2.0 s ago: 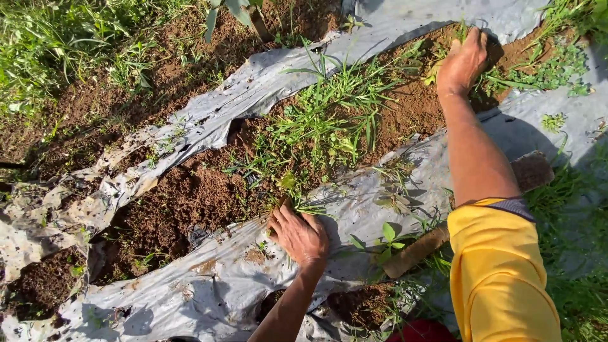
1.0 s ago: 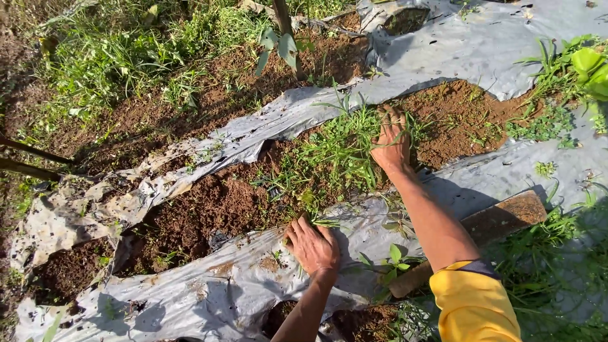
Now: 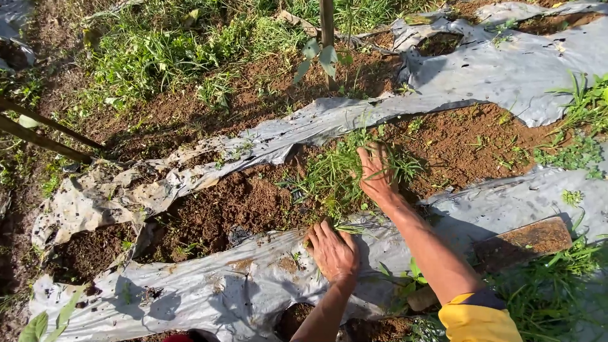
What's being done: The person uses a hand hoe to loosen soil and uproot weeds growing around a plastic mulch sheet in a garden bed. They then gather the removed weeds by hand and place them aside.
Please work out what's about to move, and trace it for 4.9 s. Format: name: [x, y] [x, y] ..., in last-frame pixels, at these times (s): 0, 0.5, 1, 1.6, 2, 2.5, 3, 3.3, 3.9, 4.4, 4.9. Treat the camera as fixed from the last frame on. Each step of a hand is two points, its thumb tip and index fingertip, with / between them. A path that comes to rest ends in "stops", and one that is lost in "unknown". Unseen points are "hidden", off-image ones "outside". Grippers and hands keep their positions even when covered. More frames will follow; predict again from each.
large bunch of green weeds: [347, 169] [348, 173] [347, 162] [404, 156] [399, 158] [367, 180] [348, 182] [347, 183] [347, 183] [347, 179] [353, 175]
right hand: [359, 168]/[359, 144] [365, 181]/[357, 164] [360, 148]/[356, 134] [418, 151]/[431, 126] [414, 151]/[414, 141] [376, 191]/[382, 161] [356, 189]/[363, 159] [357, 189]/[365, 161] [356, 187]/[367, 160] [355, 187]/[368, 162] [360, 180]/[374, 164]

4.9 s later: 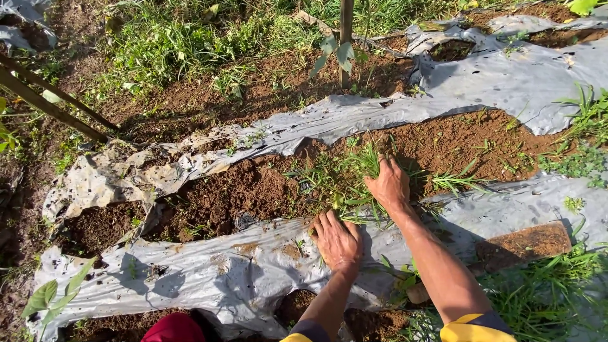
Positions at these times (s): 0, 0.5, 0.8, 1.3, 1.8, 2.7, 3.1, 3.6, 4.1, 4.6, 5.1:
large bunch of green weeds: [360, 169] [416, 150] [341, 169] [332, 171] [312, 174] [421, 159] [349, 196] [402, 162] [419, 149] [448, 174] [426, 160]
right hand: [367, 174]/[381, 159] [406, 161]/[427, 170] [349, 174]/[360, 149] [339, 176]/[346, 165] [330, 182]/[321, 159] [426, 182]/[431, 174] [364, 206]/[361, 187] [399, 188]/[416, 153] [409, 167]/[420, 165] [480, 185]/[465, 164] [424, 179]/[441, 157]

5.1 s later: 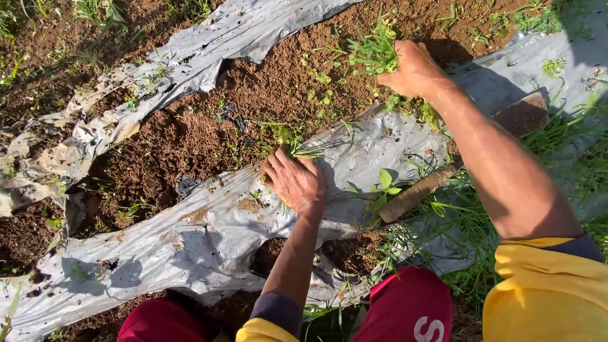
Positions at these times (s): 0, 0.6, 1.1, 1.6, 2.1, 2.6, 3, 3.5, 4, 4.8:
large bunch of green weeds: [378, 53] [304, 103] [280, 128] [294, 94] [273, 134] [279, 126] [307, 74] [383, 210] [382, 265] [422, 305]
left hand: [300, 158]/[280, 151] [300, 155]/[279, 149] [299, 158]/[272, 143] [294, 154]/[277, 143] [301, 153]/[280, 149] [296, 157]/[277, 146] [293, 156]/[273, 145] [285, 156]/[272, 145] [284, 153]/[266, 141] outside/[430, 316]
right hand: [378, 80]/[395, 44] [311, 115]/[311, 89] [297, 127]/[287, 119] [300, 112]/[306, 107] [288, 118]/[271, 115] [290, 122]/[277, 112] [287, 91]/[325, 72] [393, 192]/[376, 196] outside/[414, 318] [467, 339]/[448, 320]

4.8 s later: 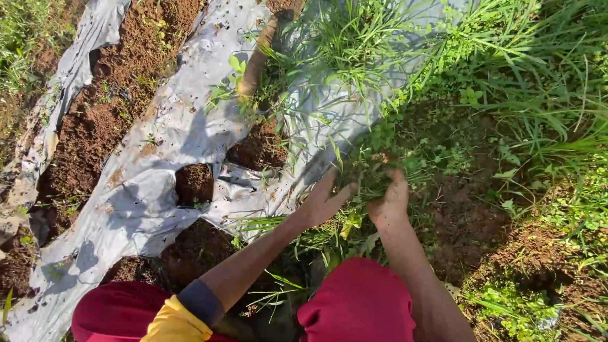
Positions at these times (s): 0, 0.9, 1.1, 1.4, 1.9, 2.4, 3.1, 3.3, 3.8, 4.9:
rusty flat-bladed hand hoe with wooden handle: [275, 21] [275, 21] [275, 21] [275, 21] [275, 21] [275, 21] [278, 6] [284, 8] outside [360, 30]
large bunch of green weeds: [371, 181] [341, 199] [324, 228] stops
left hand: [353, 182]/[345, 166] [323, 202]/[318, 177] [284, 150]/[287, 135] [238, 143]/[243, 131] [213, 138]/[214, 126] [150, 147]/[145, 135] [179, 110]/[167, 97] [188, 114]/[172, 103] [182, 117]/[168, 105] [275, 126]/[295, 112]
right hand: [382, 165]/[373, 167] [365, 218]/[385, 196] [351, 226]/[369, 192] [344, 211]/[357, 177] [332, 200]/[341, 174] [233, 73]/[253, 71] [251, 40]/[255, 49] [256, 36]/[257, 46] [279, 35]/[285, 23] [340, 67]/[361, 46]

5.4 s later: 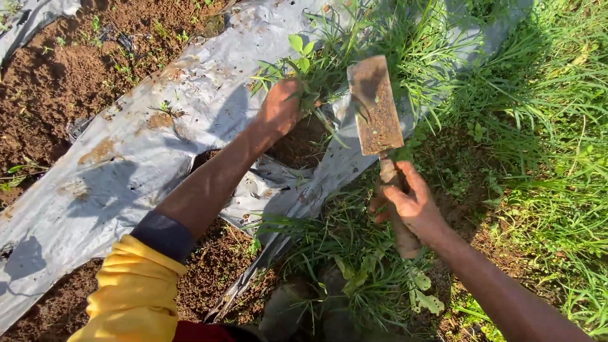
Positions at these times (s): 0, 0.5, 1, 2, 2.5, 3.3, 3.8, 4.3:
rusty flat-bladed hand hoe with wooden handle: [382, 144] [357, 173] [354, 158] [366, 183] [371, 175] [365, 178] [355, 184] [418, 151]
left hand: [302, 91]/[308, 98] [311, 97]/[306, 92] [303, 85]/[307, 91] [318, 102]/[308, 93] [258, 51]/[234, 38] [296, 137]/[296, 102] [306, 103]/[308, 95] [339, 219]/[340, 201]
right hand: [378, 187]/[383, 174] [356, 205]/[355, 197] [362, 182]/[357, 174] [351, 210]/[351, 202] [352, 209]/[356, 198] [351, 207]/[354, 202] [345, 208]/[349, 203] [392, 175]/[395, 169]

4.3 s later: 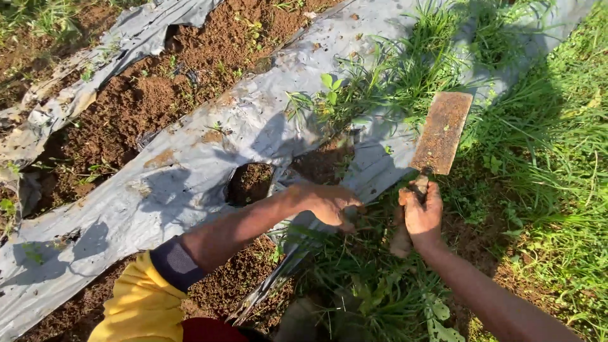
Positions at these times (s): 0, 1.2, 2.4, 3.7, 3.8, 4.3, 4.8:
rusty flat-bladed hand hoe with wooden handle: [431, 166] [421, 116] [427, 113] [388, 142] [388, 146] [388, 156] [372, 138]
small grass tuft with broad leaves: [334, 103] [324, 101] [324, 111] [327, 101] [343, 96] [305, 103] [306, 95]
left hand: [358, 223]/[361, 210] [359, 98]/[356, 96] [357, 109]/[348, 108] [354, 98]/[354, 103] [341, 80]/[349, 87] [349, 120]/[339, 97] [335, 107]/[340, 105]
right hand: [409, 192]/[412, 187] [431, 164]/[440, 142] [435, 161]/[438, 138] [399, 162]/[399, 151] [403, 159]/[401, 153] [397, 179]/[398, 163] [375, 164]/[381, 146]

